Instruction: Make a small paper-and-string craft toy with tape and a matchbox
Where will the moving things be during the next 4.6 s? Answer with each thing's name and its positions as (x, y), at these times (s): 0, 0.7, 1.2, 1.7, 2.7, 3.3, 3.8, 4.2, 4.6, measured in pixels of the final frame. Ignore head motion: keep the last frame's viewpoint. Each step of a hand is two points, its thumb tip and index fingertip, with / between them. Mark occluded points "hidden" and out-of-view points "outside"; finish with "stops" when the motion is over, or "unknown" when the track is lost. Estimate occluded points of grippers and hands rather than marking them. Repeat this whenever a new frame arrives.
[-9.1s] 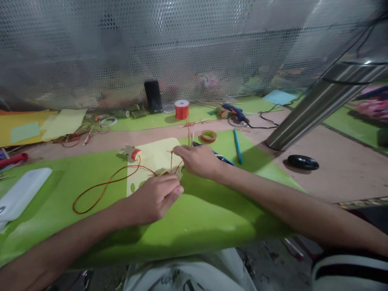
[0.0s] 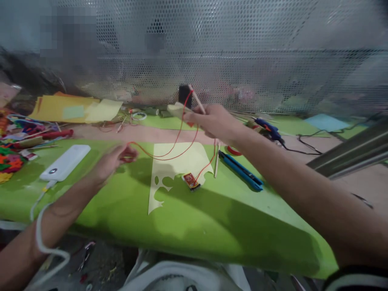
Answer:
toy with paper wings, red string and stick handle: (185, 112) (171, 119) (145, 108) (123, 108) (122, 114) (132, 112) stops
left hand: (130, 144)/(134, 154) (179, 109)/(179, 119) (149, 100)/(149, 102) (131, 97)/(129, 99) (134, 103)/(130, 104) (181, 152)/(178, 151) stops
right hand: (183, 117)/(192, 122) (167, 132)/(170, 127) (178, 140)/(182, 119) (219, 167)/(217, 147) (230, 165)/(228, 169) (230, 161)/(231, 151) (232, 162)/(233, 160) stops

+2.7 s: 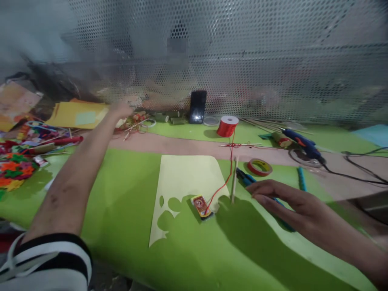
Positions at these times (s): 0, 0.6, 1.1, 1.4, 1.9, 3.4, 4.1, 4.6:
toy with paper wings, red string and stick handle: (129, 122) (138, 123) stops
left hand: (142, 111)/(138, 111) (191, 167)/(187, 165) stops
right hand: (255, 196)/(249, 196) (251, 183)/(252, 169) (253, 184)/(254, 181) stops

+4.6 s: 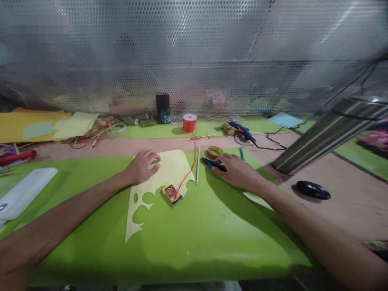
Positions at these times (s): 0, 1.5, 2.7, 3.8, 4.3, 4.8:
pale yellow paper sheet with cutouts: (159, 179) (159, 180) (116, 126) (96, 134) stops
plain wooden stick: (198, 167) (198, 167) (214, 174) (216, 171) stops
short green bamboo tube: (132, 122) (132, 122) hidden (133, 120) (131, 102) (152, 164)
left hand: (160, 165)/(159, 163) (165, 169)/(166, 158) (104, 121)/(93, 108) (143, 124)/(136, 121) (142, 108)/(131, 105) (163, 171)/(156, 164)
right hand: (213, 166)/(214, 165) (198, 179)/(191, 170) (204, 172)/(204, 172) (220, 169)/(224, 167) (219, 167)/(218, 158) (213, 165)/(216, 166)

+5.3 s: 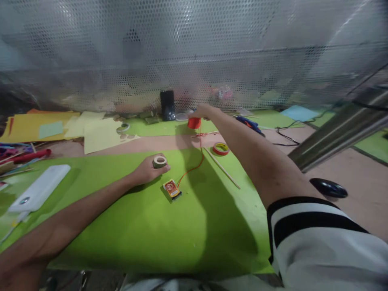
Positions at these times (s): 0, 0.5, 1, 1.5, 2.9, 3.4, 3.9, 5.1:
blue utility knife: (218, 133) (212, 96) (226, 87) (239, 135) (226, 138) hidden hidden (212, 161)
spool of red string: (195, 120) (185, 86) (197, 86) (217, 101) (211, 107) hidden hidden (209, 117)
short green bamboo tube: (159, 162) (162, 135) (167, 124) (177, 138) (180, 142) (170, 148) (169, 149) (160, 181)
left hand: (172, 167)/(164, 167) (178, 135)/(173, 126) (191, 143)/(181, 136) (200, 130)/(191, 131) (198, 135)/(194, 133) (183, 148)/(178, 150) (182, 149)/(177, 151) (180, 188)/(178, 184)
right hand: (186, 118)/(198, 117) (187, 81)/(191, 83) (195, 94)/(211, 79) (246, 70)/(229, 114) (217, 91)/(213, 112) unknown

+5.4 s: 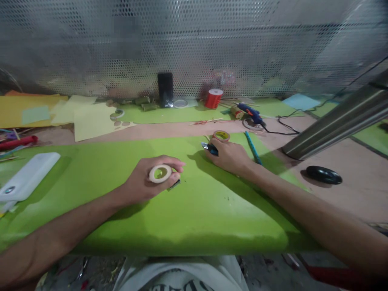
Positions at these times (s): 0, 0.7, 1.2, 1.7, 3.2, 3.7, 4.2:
blue utility knife: (212, 150) (215, 182) (210, 185) (214, 181) (214, 185) (257, 198) (311, 213)
short green bamboo tube: (160, 174) (169, 190) (170, 190) (171, 191) (171, 190) (160, 172) (161, 162)
left hand: (179, 178)/(183, 171) (180, 181)/(198, 166) (180, 183)/(193, 171) (181, 184)/(195, 172) (180, 190)/(186, 184) (177, 171)/(177, 171) (160, 156)/(168, 151)
right hand: (206, 151)/(209, 148) (211, 175)/(192, 169) (206, 173)/(194, 172) (210, 175)/(195, 172) (205, 184)/(196, 184) unknown

